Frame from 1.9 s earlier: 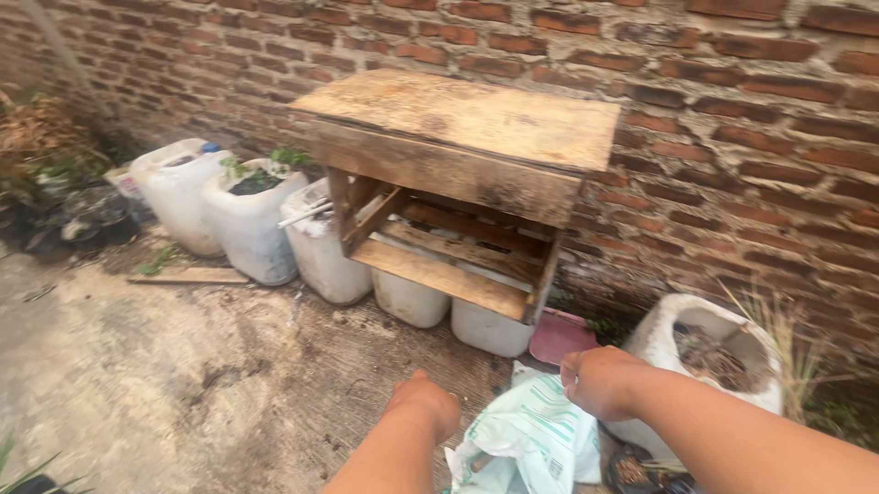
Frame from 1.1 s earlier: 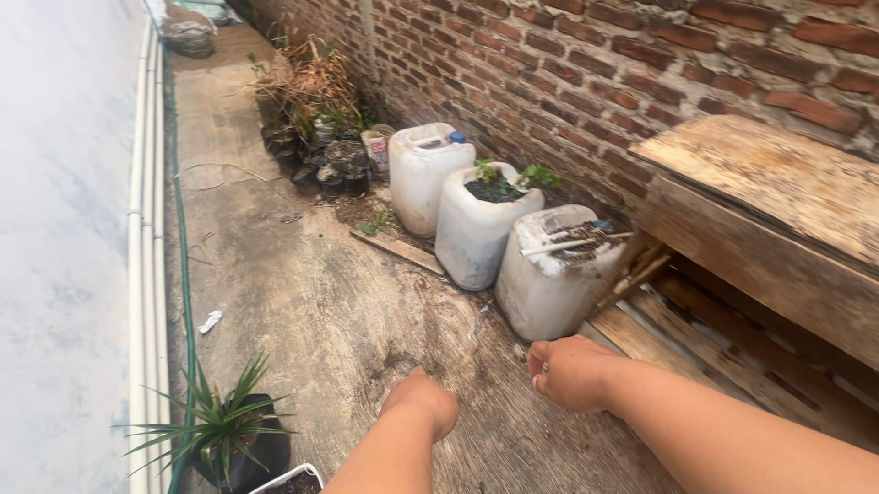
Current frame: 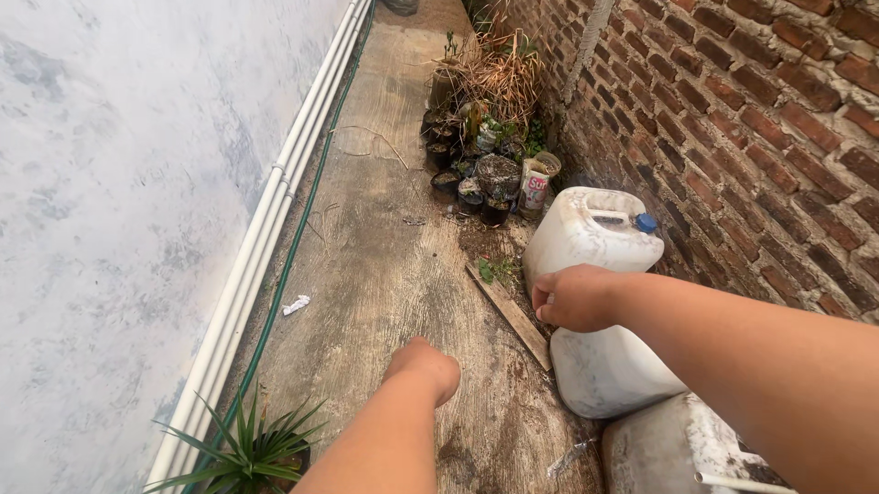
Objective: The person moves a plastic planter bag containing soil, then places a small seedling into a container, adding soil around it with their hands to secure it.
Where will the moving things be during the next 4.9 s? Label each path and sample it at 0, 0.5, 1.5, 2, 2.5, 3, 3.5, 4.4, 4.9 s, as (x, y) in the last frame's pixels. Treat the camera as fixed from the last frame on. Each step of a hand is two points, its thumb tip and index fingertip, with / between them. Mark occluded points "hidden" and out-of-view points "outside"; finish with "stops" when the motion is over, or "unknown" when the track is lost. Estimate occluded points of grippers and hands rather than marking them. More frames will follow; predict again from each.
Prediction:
left hand: (440, 371)/(417, 350) (396, 236)/(379, 226) (418, 108)/(401, 108) (433, 85)/(423, 85) (397, 60)/(388, 61) (387, 34)/(377, 37) (384, 16)/(374, 20) outside outside
right hand: (543, 315)/(544, 311) (475, 209)/(480, 209) (462, 107)/(466, 106) (471, 104)/(478, 107) (427, 68)/(434, 72) (411, 40)/(418, 44) (406, 30)/(411, 34) outside outside

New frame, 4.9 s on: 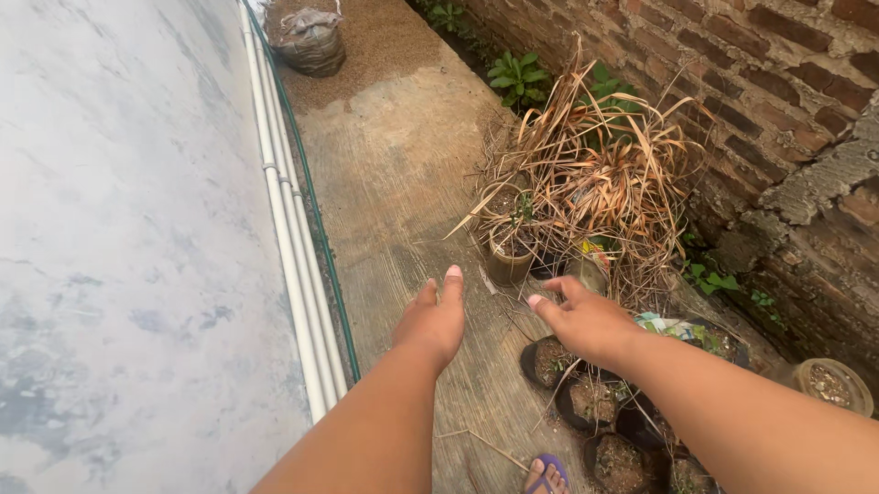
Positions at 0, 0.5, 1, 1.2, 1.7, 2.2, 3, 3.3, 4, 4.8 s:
yellow plastic planter bag of soil: (589, 268) (589, 268) (589, 268) (589, 268) (589, 268) (586, 255) (577, 277) (578, 279) (594, 276) (562, 267)
small seedling with glossy green leaves: hidden hidden hidden hidden (608, 220) (608, 220) (605, 237) (604, 237) (642, 292) (598, 267)
left hand: (454, 272)/(428, 282) (519, 234)/(487, 246) (535, 251)/(510, 254) (536, 258)/(515, 259) (556, 240)/(549, 241) (572, 267)/(561, 267) (565, 276)/(561, 270) (565, 274)/(562, 271) (562, 278)/(564, 276) (544, 266)/(543, 259)
right hand: (535, 300)/(553, 284) (592, 285)/(605, 284) (569, 300)/(582, 312) (565, 298)/(576, 311) (563, 268)/(572, 277) (567, 267)/(581, 269) (553, 297)/(555, 301) (553, 299)/(554, 301) (558, 294)/(553, 296) (579, 277)/(589, 267)

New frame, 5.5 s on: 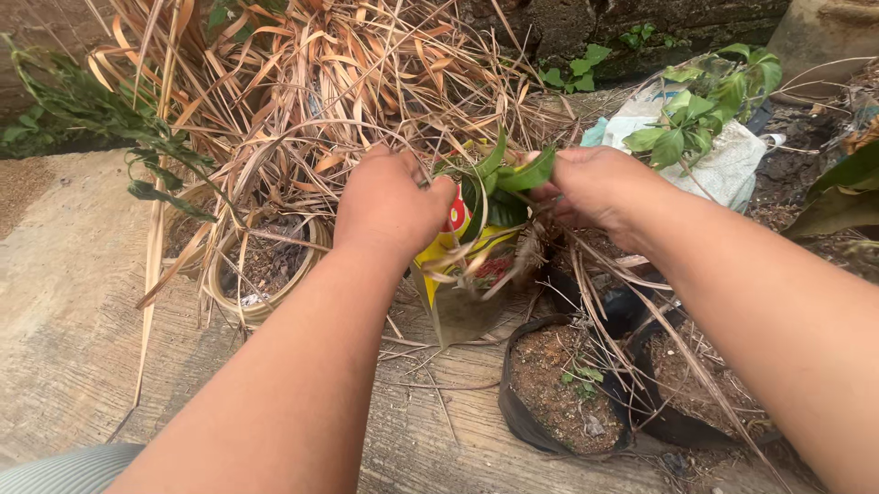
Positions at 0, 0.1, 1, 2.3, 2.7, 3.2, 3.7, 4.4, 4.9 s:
yellow plastic planter bag of soil: (467, 258) (468, 259) (500, 218) (491, 206) (493, 200) (476, 212) (470, 221) (495, 202) (496, 200)
small seedling with glossy green leaves: (500, 181) (498, 179) (505, 165) (507, 238) (507, 238) (526, 237) (517, 245) (519, 132) (454, 107)
left hand: (444, 184)/(414, 182) (447, 186)/(416, 188) (456, 120)/(464, 133) (329, 168)/(321, 166) (433, 172)/(428, 193) (434, 183)/(443, 185) (439, 202)/(436, 205) (441, 186)/(403, 166) (388, 113)/(397, 124)
right hand: (529, 155)/(529, 189) (521, 156)/(524, 190) (553, 138)/(560, 160) (574, 106)/(570, 108) (539, 156)/(543, 145) (484, 204)/(488, 191) (467, 207)/(473, 191) (462, 117)/(457, 103) (469, 39)/(456, 51)

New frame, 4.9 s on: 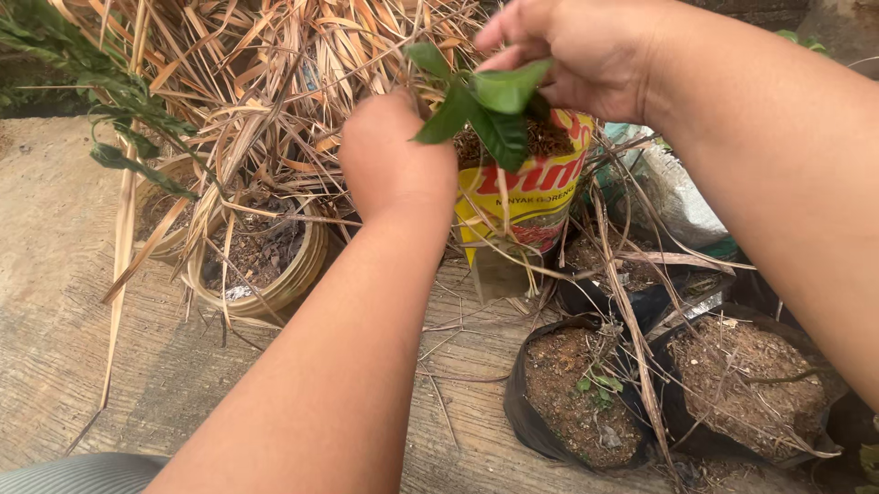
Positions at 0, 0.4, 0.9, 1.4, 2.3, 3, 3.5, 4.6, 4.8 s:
yellow plastic planter bag of soil: (519, 199) (517, 207) (521, 210) (533, 227) (520, 230) (515, 219) (521, 192) (522, 173) (522, 173)
small seedling with glossy green leaves: (483, 99) (430, 71) (430, 72) (461, 81) (474, 77) (508, 79) (549, 111) (521, 147) (492, 152)
left hand: (412, 103)/(420, 115) (422, 102)/(415, 117) (443, 127)/(420, 128) (452, 112)/(453, 117) (458, 133)/(458, 131) (446, 157)/(441, 142) (476, 153)/(471, 171) (469, 111)/(457, 90) (433, 86)/(426, 81)
right hand: (502, 28)/(487, 41) (531, 137)/(508, 117) (524, 186)/(496, 140) (530, 205)/(496, 196) (512, 219)/(469, 157) (518, 159)/(519, 126) (583, 134)/(587, 119) (674, 69)/(660, 82) (744, 38)/(730, 53)

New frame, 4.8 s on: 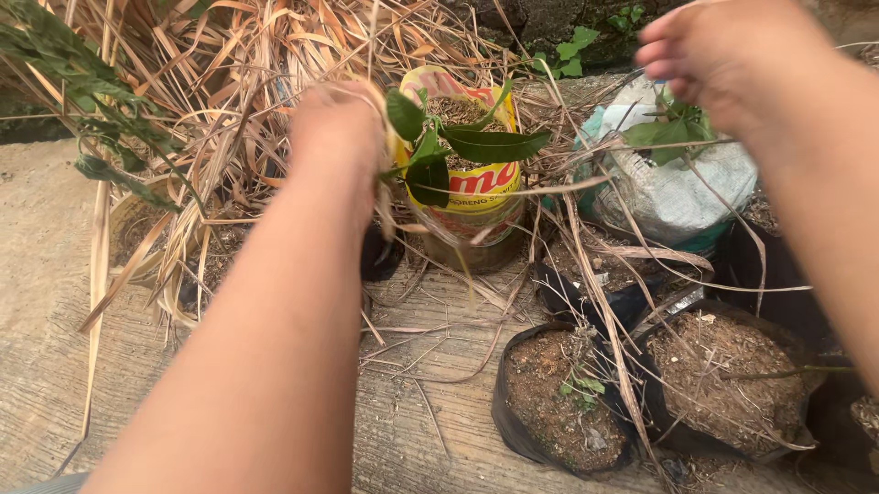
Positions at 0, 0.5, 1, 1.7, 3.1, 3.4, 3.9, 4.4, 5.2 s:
leafy light green weed: (673, 126) (673, 126) (673, 126) (710, 89) (740, 68) (750, 71) (779, 131) (761, 121) (741, 146)
left hand: (366, 89)/(362, 83) outside (590, 53)/outside (623, 227)/(643, 192) (656, 260)/(646, 186) (649, 260)/(641, 179) (627, 237)/(635, 163) (629, 241)/(648, 172) (656, 205)/(676, 143)
right hand: (673, 22)/(661, 38) (721, 94)/(720, 110) (709, 171)/(705, 132) (662, 171)/(666, 116) (670, 144)/(682, 120) (721, 126)/(734, 117) (760, 83)/(761, 91) (733, 145)/(702, 96) (730, 156)/(716, 135)

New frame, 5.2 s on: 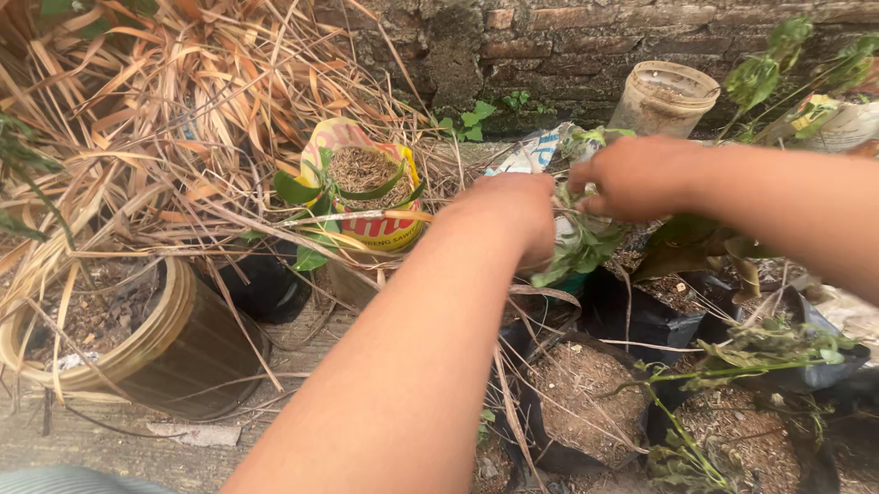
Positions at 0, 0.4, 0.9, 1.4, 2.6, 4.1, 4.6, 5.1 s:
leafy light green weed: (584, 206) (608, 198) stops
wilted plant with long leaves: (694, 244) (694, 244) (694, 244) (716, 185) (737, 194) (684, 188) (669, 188) (692, 195)
black polybag of soil: (648, 305) (648, 305) (648, 305) (645, 301) (664, 291) (662, 306) (671, 300) (653, 301)
left hand: (525, 252)/(541, 198) (536, 171)/(551, 134) (663, 279)/(635, 267) (613, 366)/(621, 306) (677, 326)/(609, 220) (646, 341)/(632, 258) (648, 340)/(640, 269) (631, 342)/(607, 239)
right hand: (584, 210)/(574, 191) (707, 106)/(705, 102) (786, 236)/(772, 229) (675, 271)/(638, 245) (685, 198)/(691, 215) (624, 219)/(656, 227) (618, 228)/(651, 232) (664, 200)/(657, 216)

